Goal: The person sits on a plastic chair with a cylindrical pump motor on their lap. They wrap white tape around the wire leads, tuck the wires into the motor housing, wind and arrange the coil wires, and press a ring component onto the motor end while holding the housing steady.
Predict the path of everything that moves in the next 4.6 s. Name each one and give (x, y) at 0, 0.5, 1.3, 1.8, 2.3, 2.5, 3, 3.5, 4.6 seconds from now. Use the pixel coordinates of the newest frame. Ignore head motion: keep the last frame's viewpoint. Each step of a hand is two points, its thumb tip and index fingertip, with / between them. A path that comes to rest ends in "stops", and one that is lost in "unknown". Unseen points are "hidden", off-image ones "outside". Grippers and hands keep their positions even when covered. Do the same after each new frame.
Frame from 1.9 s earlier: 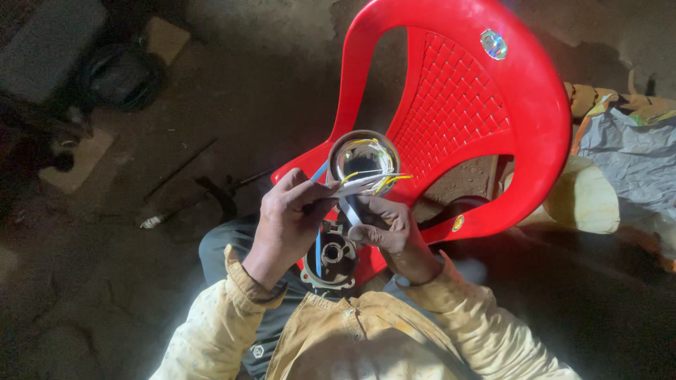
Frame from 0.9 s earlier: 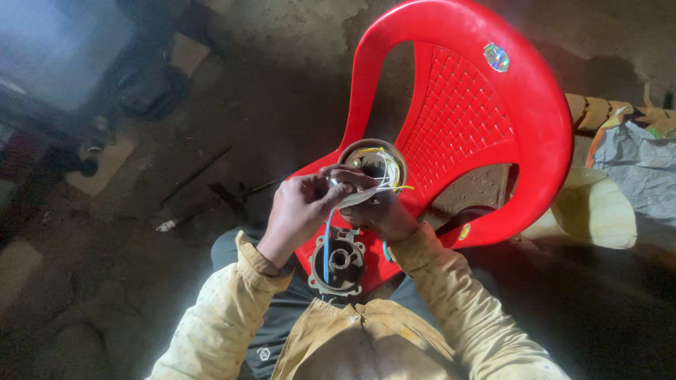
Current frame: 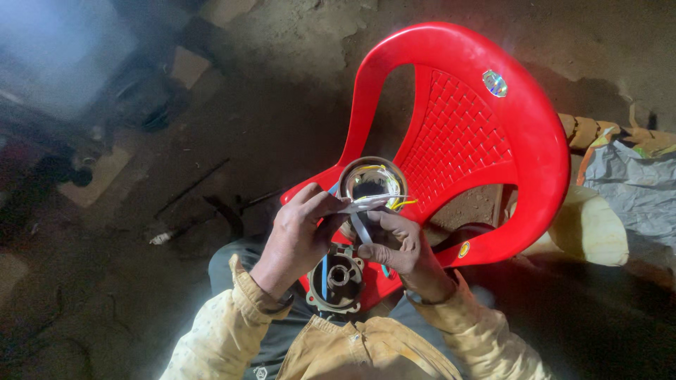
white tape roll, nearly used up, with red core: (364, 236) (351, 205) (328, 169) (339, 179) (355, 204) (359, 212) (353, 183) (343, 182) (363, 184)
taped wire leads with blue cable: (360, 206) (360, 209) (350, 182) (356, 190) (354, 191) (356, 190) (363, 192) (366, 197) (374, 191)
left hand: (340, 220)/(345, 202) (342, 225)/(338, 215) (338, 167)/(325, 188) (341, 174)/(337, 184) (339, 205)/(341, 184) (340, 201)/(342, 185) (346, 211)/(341, 193) (357, 183)/(344, 186) (353, 214)/(354, 186)
right hand: (360, 250)/(351, 228) (382, 220)/(379, 220) (374, 184)/(367, 170) (353, 205)/(342, 168) (350, 213)/(343, 199) (354, 225)/(352, 216) (383, 201)/(362, 206) (347, 212)/(346, 167) (387, 205)/(365, 215)

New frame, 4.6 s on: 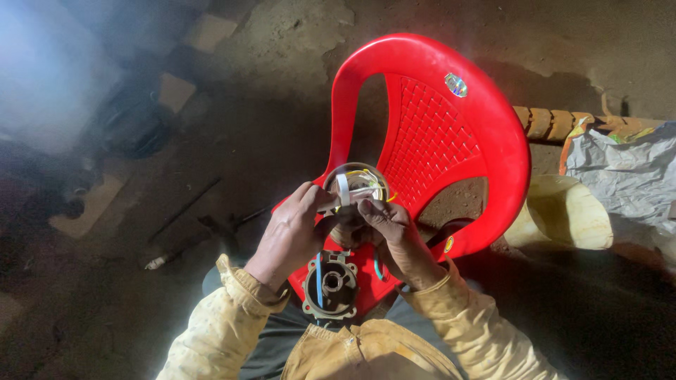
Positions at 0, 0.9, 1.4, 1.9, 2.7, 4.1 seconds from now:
white tape roll, nearly used up, with red core: (343, 190) (344, 195) (360, 224) (343, 194) (328, 163) (327, 169)
taped wire leads with blue cable: (354, 195) (354, 197) (356, 196) (354, 197) (343, 170) (344, 182)
left hand: (336, 219)/(334, 192) (342, 208)/(331, 195) (336, 209)/(344, 190) (340, 219)/(332, 201) (325, 179)/(317, 184) (334, 161)/(319, 183)
right hand: (367, 208)/(348, 219) (346, 217)/(335, 199) (360, 235)/(347, 229) (370, 199)/(344, 216) (356, 186)/(345, 176) (324, 202)/(331, 161)

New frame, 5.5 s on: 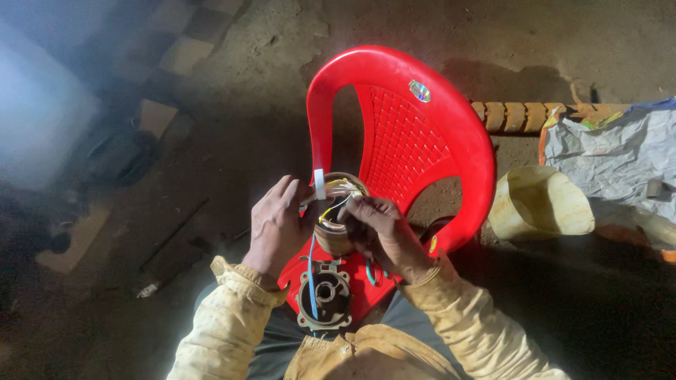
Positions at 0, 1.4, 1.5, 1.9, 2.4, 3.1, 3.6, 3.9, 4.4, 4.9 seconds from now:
white tape roll, nearly used up, with red core: (319, 184) (328, 227) (324, 233) (338, 249) (353, 266) stops
white tape roll with red core: hidden hidden hidden hidden hidden hidden hidden outside (344, 319) (338, 305)
taped wire leads with blue cable: (331, 191) (325, 194) (323, 196) (321, 196) (321, 195) (319, 200) (310, 206) (304, 213) stops
left hand: (320, 201)/(309, 192) (307, 205)/(313, 190) (308, 207)/(315, 191) (306, 206)/(310, 193) (310, 207)/(302, 210) (316, 210)/(296, 184) (292, 217)/(283, 206) (276, 236)/(270, 227) (317, 309)/(316, 294) (325, 320)/(321, 304)
right hand: (353, 197)/(342, 215) (328, 247)/(318, 211) (327, 245)/(315, 206) (320, 212)/(312, 214) (412, 336)/(400, 328) outside outside outside (358, 335)/(347, 323) (351, 322)/(345, 307)

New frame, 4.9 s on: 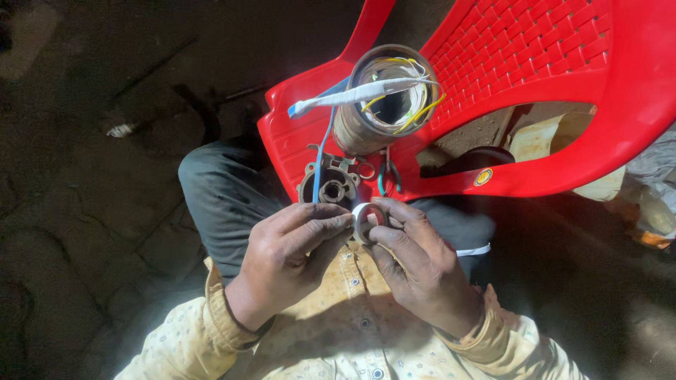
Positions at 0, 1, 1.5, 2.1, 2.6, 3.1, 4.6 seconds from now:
white tape roll with red core: (367, 223) (374, 117) (382, 120) (390, 72) (364, 66) (372, 68) (394, 9)
taped wire leads with blue cable: (352, 95) (370, 86) (373, 88) (378, 91) (379, 95) (385, 83) (399, 42)
left hand: (347, 236)/(349, 219) (356, 98)/(355, 48) (358, 103)/(363, 80) (363, 109)/(371, 78) (376, 74)/(346, 98) (373, 100)/(365, 63) (381, 48)/(376, 43)
right hand: (373, 244)/(374, 227) (369, 116)/(363, 107) (382, 129)/(367, 118) (439, 84)/(398, 71) (374, 142)/(381, 98) (371, 97)/(360, 91) (411, 67)/(412, 34)

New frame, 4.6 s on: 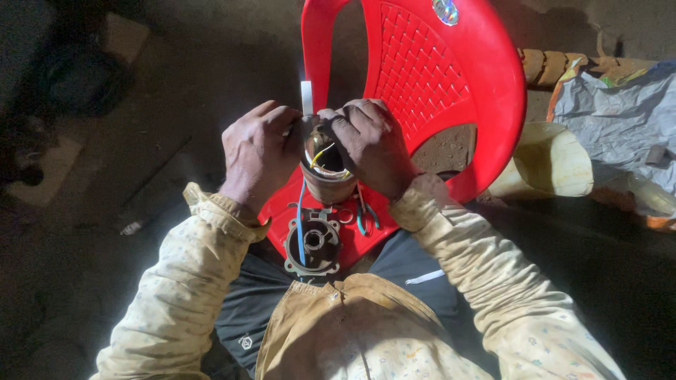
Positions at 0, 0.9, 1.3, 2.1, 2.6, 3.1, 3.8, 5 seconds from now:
white tape roll with red core: (307, 98) (310, 100) (325, 144) (324, 124) (317, 104) (318, 135) (318, 102) (309, 136)
taped wire leads with blue cable: (316, 118) (313, 120) (318, 119) (308, 121) (313, 122) (318, 117) (316, 122) (302, 118)
left hand: (306, 124)/(302, 122) (312, 112)/(306, 114) (307, 132)/(319, 110) (306, 133)/(311, 122) (312, 136)/(316, 117) (308, 128)/(314, 116) (317, 132)/(314, 118) (293, 115)/(290, 109)
right hand: (334, 131)/(325, 110) (307, 133)/(309, 88) (320, 146)/(320, 116) (319, 149)/(318, 112) (308, 105)/(326, 114) (324, 145)/(337, 121) (320, 96)/(316, 88) (316, 135)/(319, 115)

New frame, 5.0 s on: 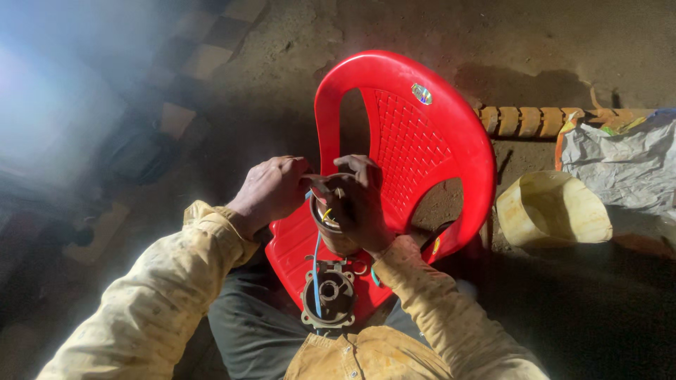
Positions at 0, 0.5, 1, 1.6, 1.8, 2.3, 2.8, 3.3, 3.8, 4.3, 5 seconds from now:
white tape roll with red core: (320, 197) (327, 160) (317, 194) (326, 172) (332, 175) (322, 190) (338, 166) (364, 173) (329, 168) (342, 191) (343, 185)
taped wire leads with blue cable: (315, 183) (321, 181) (319, 178) (324, 180) (320, 177) (321, 179) (324, 184) stops
left hand: (308, 181)/(305, 176) (320, 189)/(323, 179) (312, 184)/(313, 177) (321, 188)/(322, 177) (312, 187)/(313, 178) (313, 189)/(311, 184) (323, 192)/(326, 185) (317, 187)/(319, 184) (331, 190)/(337, 183) (332, 192)/(331, 183) (330, 192)/(331, 184)
right hand: (326, 197)/(328, 181) (321, 168)/(319, 164) (335, 188)/(335, 179) (329, 168)/(326, 173) (338, 176)/(334, 167) (330, 190)/(326, 183) (336, 179)/(333, 165) (354, 181)/(352, 176) (335, 163)/(334, 150) (333, 206)/(336, 183) (332, 204)/(337, 175)

